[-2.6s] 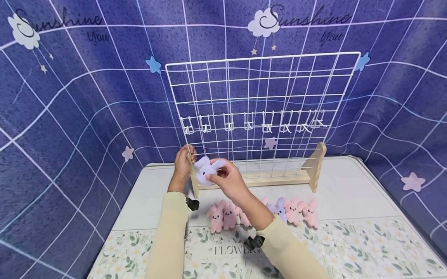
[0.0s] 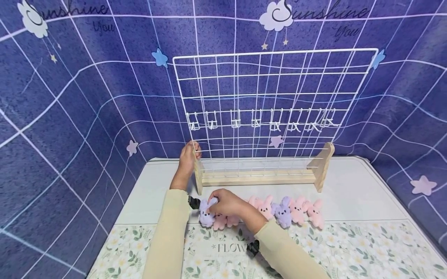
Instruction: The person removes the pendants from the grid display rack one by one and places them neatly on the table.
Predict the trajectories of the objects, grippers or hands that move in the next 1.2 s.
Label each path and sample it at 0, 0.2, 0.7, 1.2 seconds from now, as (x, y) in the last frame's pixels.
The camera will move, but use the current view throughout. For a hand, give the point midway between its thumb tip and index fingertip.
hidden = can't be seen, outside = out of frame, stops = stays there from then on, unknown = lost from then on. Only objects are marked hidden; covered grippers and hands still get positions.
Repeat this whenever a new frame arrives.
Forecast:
right hand: (205, 209) (204, 210) (204, 207) (209, 198)

